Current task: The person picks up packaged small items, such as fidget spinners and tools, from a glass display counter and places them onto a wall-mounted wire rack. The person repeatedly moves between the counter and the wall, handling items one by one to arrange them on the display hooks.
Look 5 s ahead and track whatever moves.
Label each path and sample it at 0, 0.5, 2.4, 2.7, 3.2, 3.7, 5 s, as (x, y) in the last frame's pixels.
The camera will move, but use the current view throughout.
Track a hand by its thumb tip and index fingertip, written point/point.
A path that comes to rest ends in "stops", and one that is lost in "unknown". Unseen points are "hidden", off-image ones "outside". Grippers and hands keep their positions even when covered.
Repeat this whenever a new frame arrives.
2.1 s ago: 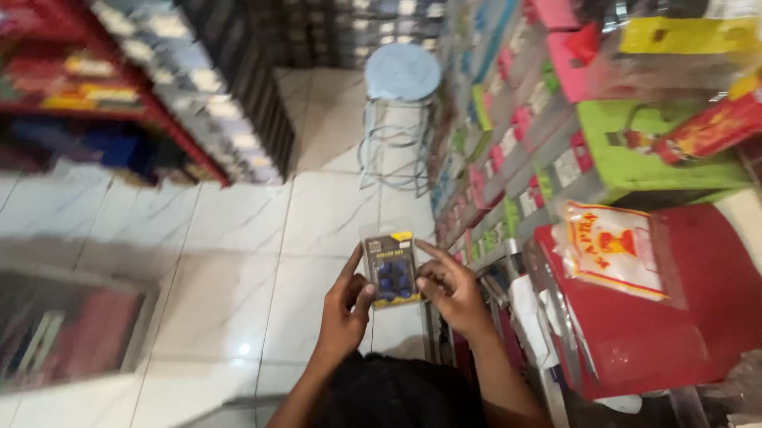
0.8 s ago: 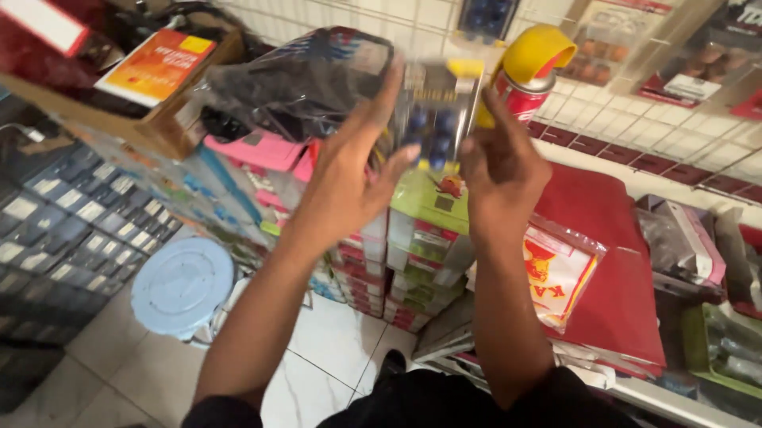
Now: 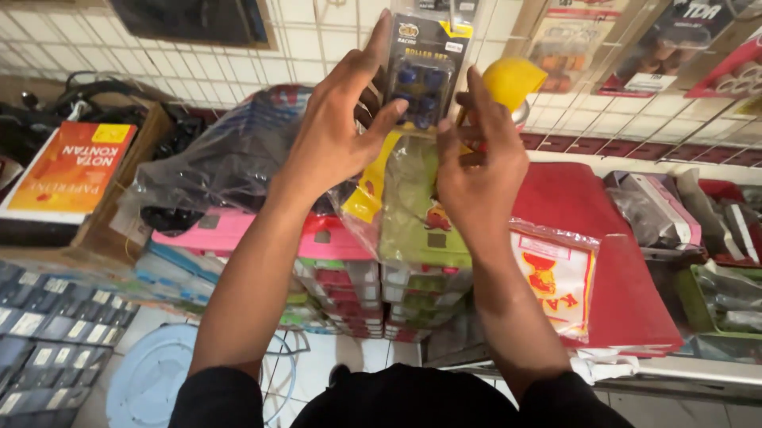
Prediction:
blue roller set blister pack: (424, 74) (438, 30) (462, 32) (444, 36) (440, 43) (440, 43) hidden
left hand: (404, 108)/(384, 15) (411, 62)/outside (411, 36)/(432, 2) (388, 78)/(395, 45) (351, 300)/(352, 288) (333, 392)/(316, 372) outside
right hand: (447, 124)/(476, 67) (407, 119)/(423, 62) (412, 88)/(413, 40) (399, 120)/(397, 67) (376, 294)/(362, 287) (330, 373)/(317, 363) outside

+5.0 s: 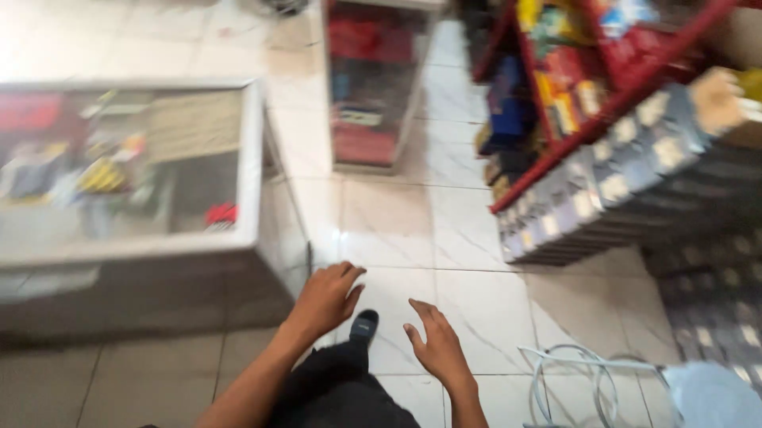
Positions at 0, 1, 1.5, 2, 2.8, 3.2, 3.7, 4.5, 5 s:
blue roller set blister pack: (31, 174) (31, 174) (22, 169) (11, 188) (249, 306) (385, 360) outside outside outside
left hand: (360, 286)/(364, 272) outside outside outside (196, 298)/(226, 254) (355, 347)/(391, 308) outside/(546, 426) outside outside
right hand: (407, 325)/(411, 300) (60, 249)/(41, 226) (23, 211)/outside outside (241, 320)/(278, 291) (389, 390)/(433, 366) outside outside outside

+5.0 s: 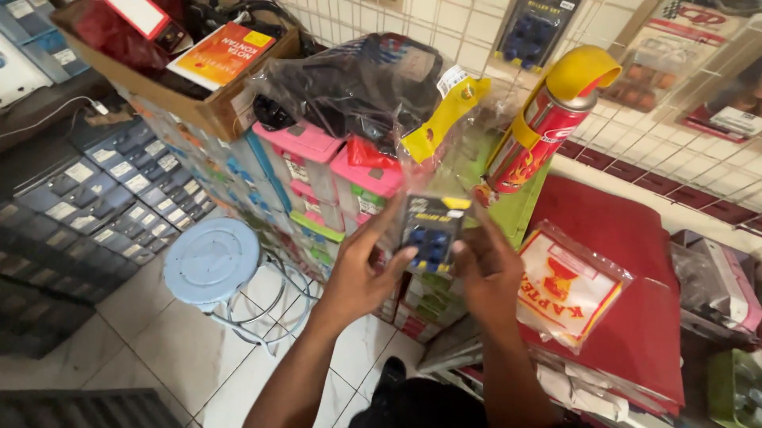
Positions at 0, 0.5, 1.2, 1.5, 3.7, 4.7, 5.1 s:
blue roller set blister pack: (430, 234) (507, 102) (512, 57) (515, 41) (532, 1) (502, 46) hidden
left hand: (411, 255)/(395, 195) (476, 120)/(473, 45) (480, 67)/outside (489, 49)/outside outside (308, 346)/(319, 322) outside
right hand: (457, 245)/(475, 204) (535, 118)/(573, 83) (536, 77)/(570, 36) (502, 81)/(543, 32) (494, 77)/(500, 15) (363, 306)/(352, 290) outside

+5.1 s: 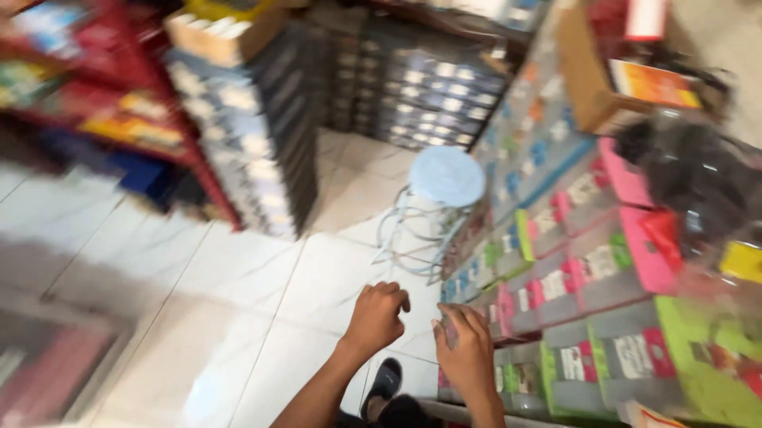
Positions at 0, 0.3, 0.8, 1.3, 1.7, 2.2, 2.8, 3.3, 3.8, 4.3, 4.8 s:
yellow roller set blister pack: hidden hidden outside outside outside outside outside outside outside (522, 403) (555, 297)
left hand: (393, 315)/(404, 313) (335, 362)/(340, 363) outside outside unknown
right hand: (436, 323)/(442, 304) (378, 376)/(380, 352) outside outside outside outside outside outside outside outside/(564, 414) (593, 314)/(591, 308)

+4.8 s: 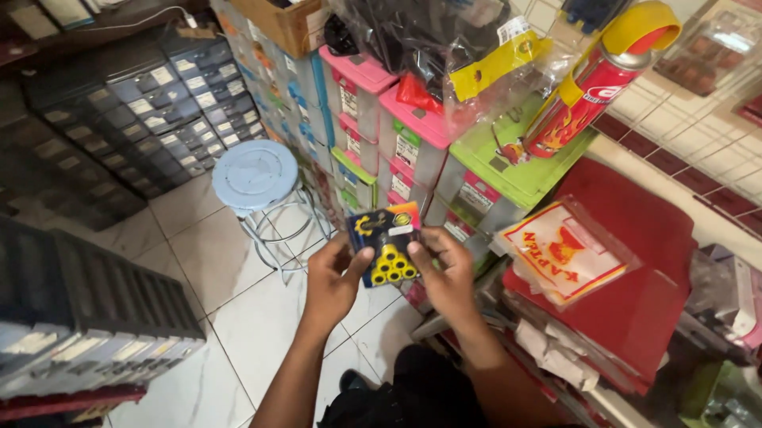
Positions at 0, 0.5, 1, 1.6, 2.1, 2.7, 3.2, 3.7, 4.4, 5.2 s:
yellow roller set blister pack: (387, 245) (396, 158) (436, 51) outside outside outside outside outside outside hidden
left hand: (373, 251)/(372, 236) (398, 124)/(398, 125) (430, 15)/(435, 14) outside outside outside outside outside outside (298, 177)/(288, 187)
right hand: (413, 244)/(410, 235) (420, 162)/(419, 165) (453, 91)/(478, 77) outside outside outside outside outside outside (328, 179)/(328, 167)

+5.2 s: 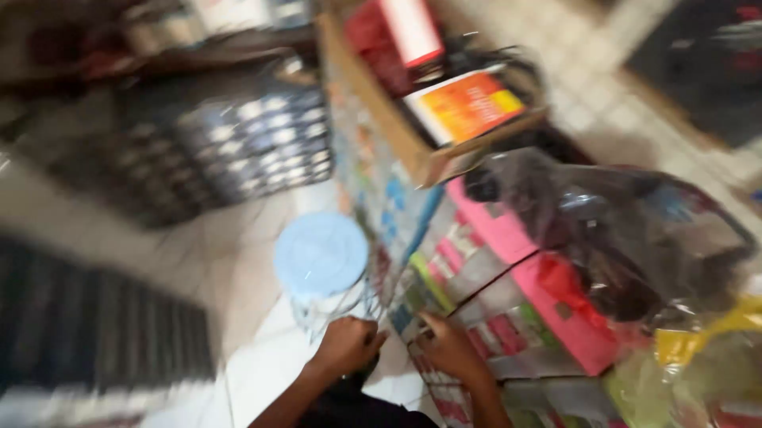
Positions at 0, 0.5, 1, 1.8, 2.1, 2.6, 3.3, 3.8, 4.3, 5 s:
left hand: (386, 338)/(370, 343) outside outside outside outside unknown
right hand: (418, 341)/(418, 319) outside/(330, 409) outside outside outside unknown

